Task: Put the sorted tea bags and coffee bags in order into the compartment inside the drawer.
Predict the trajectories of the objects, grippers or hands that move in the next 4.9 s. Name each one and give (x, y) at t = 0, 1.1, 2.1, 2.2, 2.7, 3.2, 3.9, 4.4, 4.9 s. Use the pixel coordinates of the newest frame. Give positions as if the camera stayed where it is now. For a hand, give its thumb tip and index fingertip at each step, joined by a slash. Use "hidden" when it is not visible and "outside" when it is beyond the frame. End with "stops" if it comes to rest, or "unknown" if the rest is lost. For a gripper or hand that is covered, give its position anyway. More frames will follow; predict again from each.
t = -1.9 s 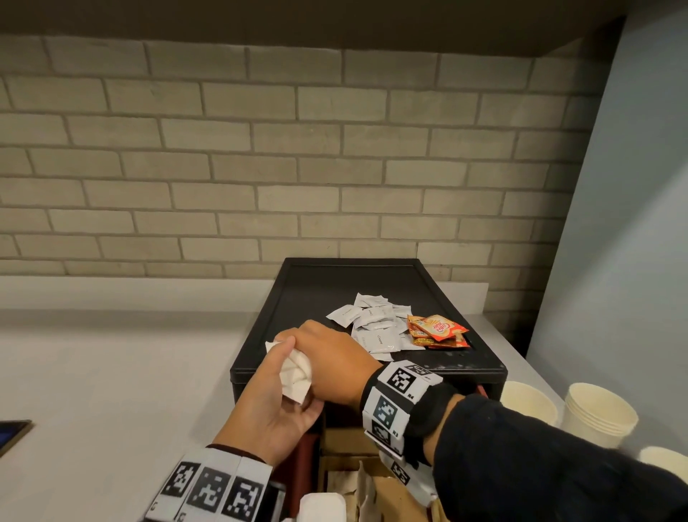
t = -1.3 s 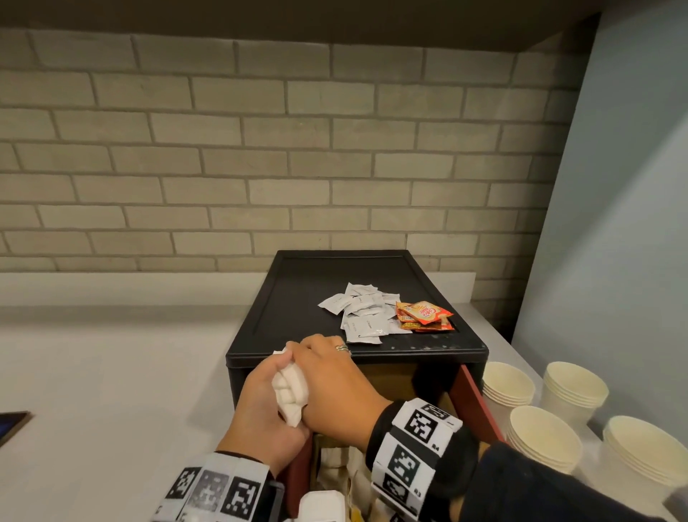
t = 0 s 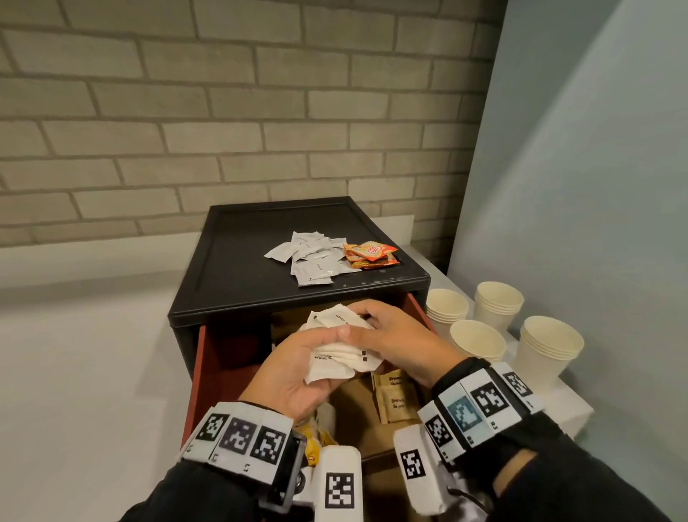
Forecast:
bunch of white sugar packets: (338, 343) (348, 356) (343, 344) (344, 344) (340, 342) (338, 343) (331, 336) (338, 333) (330, 339)
left hand: (351, 334)/(353, 316) (350, 375)/(366, 333) (333, 356)/(338, 330) (333, 357)/(337, 328) (334, 363)/(336, 332) (321, 358)/(314, 326) (314, 338)/(298, 311) (308, 334)/(308, 324) (301, 321)/(317, 313)
right hand: (333, 330)/(334, 313) (337, 338)/(341, 317) (352, 321)/(351, 311) (355, 318)/(353, 308) (352, 324)/(353, 310) (356, 334)/(353, 324) (352, 324)/(347, 319) (352, 308)/(350, 303) (342, 327)/(339, 320)

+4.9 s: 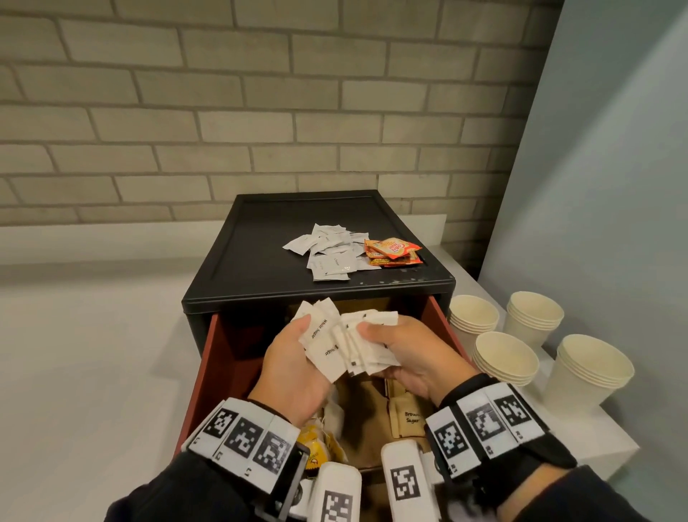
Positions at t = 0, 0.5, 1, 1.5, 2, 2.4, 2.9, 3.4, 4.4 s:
bunch of white sugar packets: (344, 339) (349, 338) (345, 338) (342, 344) (351, 328) (341, 346) (340, 350) (366, 317) (358, 341)
left hand: (316, 318)/(333, 311) (331, 328)/(333, 312) (325, 329)/(323, 313) (339, 343)/(328, 304) (324, 324)/(314, 305) (330, 328)/(322, 311) (323, 316)/(341, 316) (329, 342)/(323, 304) (357, 363)/(364, 320)
right hand: (358, 328)/(354, 320) (362, 324)/(357, 315) (359, 324)/(354, 316) (351, 331)/(346, 320) (380, 308)/(381, 298) (353, 334)/(344, 321) (342, 342)/(334, 329) (391, 299)/(387, 285) (372, 313)/(373, 300)

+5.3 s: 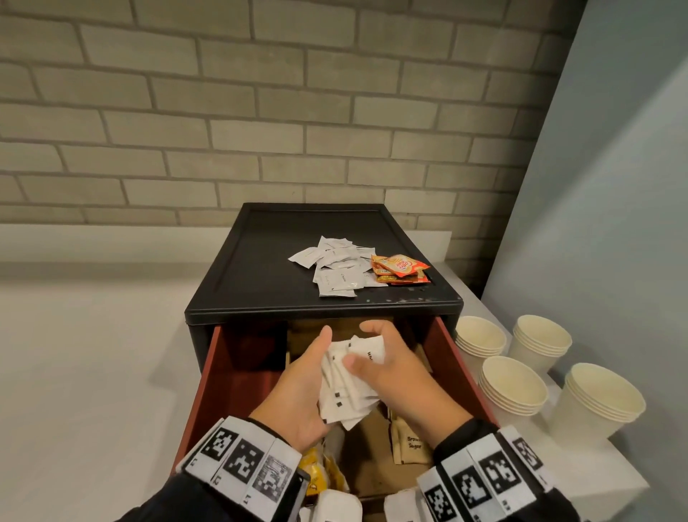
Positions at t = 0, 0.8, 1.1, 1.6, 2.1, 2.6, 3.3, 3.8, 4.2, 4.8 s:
bunch of white sugar packets: (348, 380) (341, 388) (335, 373) (329, 368) (329, 357) (346, 363) (359, 341) (354, 358) (340, 363) (349, 362)
left hand: (336, 328)/(370, 347) (332, 345)/(358, 349) (322, 337)/(346, 337) (310, 315)/(348, 336) (323, 340)/(342, 331) (333, 332)/(359, 331) (336, 343)/(330, 330) (338, 328)/(360, 333) (347, 325)/(374, 331) (341, 318)/(381, 335)
right hand: (345, 352)/(355, 323) (316, 399)/(325, 343) (313, 382)/(350, 320) (313, 384)/(315, 317) (309, 379)/(327, 313) (332, 371)/(334, 338) (359, 342)/(359, 309) (335, 356)/(338, 324) (327, 445)/(347, 288) (316, 410)/(338, 294)

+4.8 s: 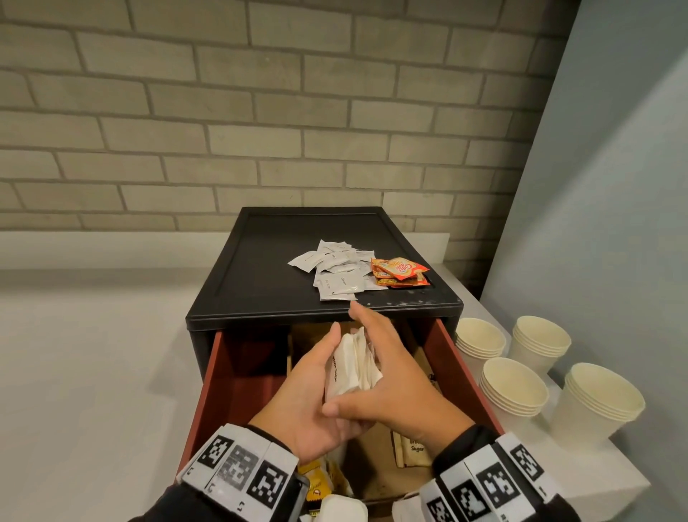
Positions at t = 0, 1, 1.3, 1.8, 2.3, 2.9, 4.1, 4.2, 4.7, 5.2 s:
bunch of white sugar packets: (351, 366) (343, 377) (361, 380) (421, 407) (447, 410) hidden (432, 450) (433, 449) (424, 445) (424, 445)
left hand: (343, 322)/(383, 338) (337, 327)/(368, 341) (346, 340)/(368, 352) (373, 361)/(402, 388) (416, 382)/(425, 419) (390, 358)/(382, 395) (428, 435)/(407, 418) (431, 432)/(409, 415) (381, 319)/(371, 311) (341, 268)/(334, 261)
right hand: (320, 415)/(339, 298) (353, 352)/(332, 308) (337, 380)/(353, 317) (408, 413)/(396, 374) (441, 410)/(419, 373) (398, 416)/(403, 392) (464, 400)/(457, 379) (467, 402)/(459, 379) (422, 340)/(418, 298) (366, 261)/(379, 248)

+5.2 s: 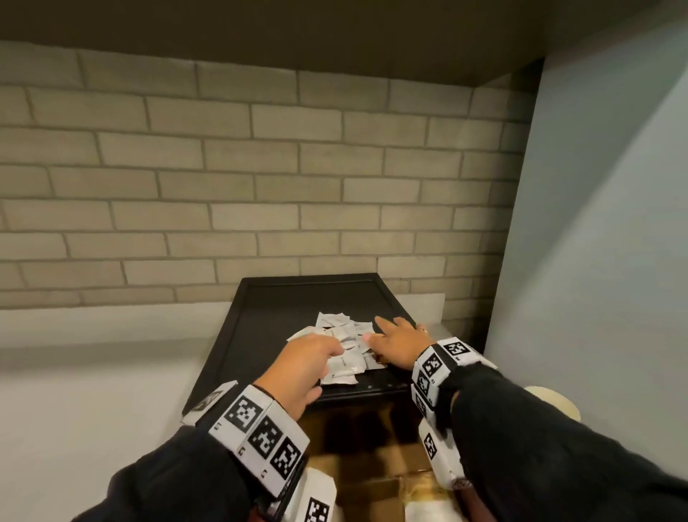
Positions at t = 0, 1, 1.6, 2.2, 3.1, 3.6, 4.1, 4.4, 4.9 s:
bunch of orange Coffee-mate packets: (397, 355) (392, 364) (354, 494) (354, 469) (351, 468) (351, 484) (348, 449) (335, 439) (360, 457)
left hand: (339, 350)/(331, 340) (348, 380)/(357, 392) (370, 441)/(406, 464) (342, 422)/(373, 441) (344, 452)/(348, 446) (350, 431)/(375, 478) (346, 445)/(339, 434) (350, 454)/(343, 432) outside/(382, 438)
right hand: (364, 336)/(376, 320) (402, 379)/(370, 347) outside/(327, 432) outside/(347, 421) (355, 512)/(350, 432) (369, 446)/(361, 443) (373, 435)/(367, 425) (366, 422)/(374, 391) (328, 480)/(349, 407)

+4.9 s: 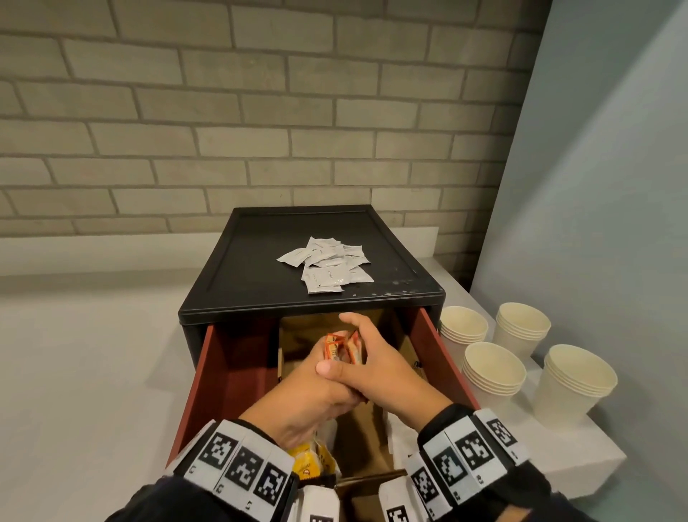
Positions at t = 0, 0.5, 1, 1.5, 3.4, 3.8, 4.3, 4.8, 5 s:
bunch of orange Coffee-mate packets: (343, 350) (348, 367) (338, 383) (347, 352) (304, 363) stops
left hand: (362, 403)/(364, 337) (344, 376)/(377, 348) (353, 382)/(350, 375) (350, 366)/(346, 342) (279, 325)/(297, 346) (293, 328)/(300, 347) (332, 211)/(330, 220) (353, 226)/(334, 235) (360, 233)/(347, 253)
right hand: (312, 364)/(334, 310) (319, 384)/(332, 318) (333, 405)/(319, 356) (343, 352)/(338, 330) (302, 342)/(299, 345) (307, 342)/(302, 344) (313, 278)/(327, 242) (302, 292)/(328, 246) (302, 290)/(329, 248)

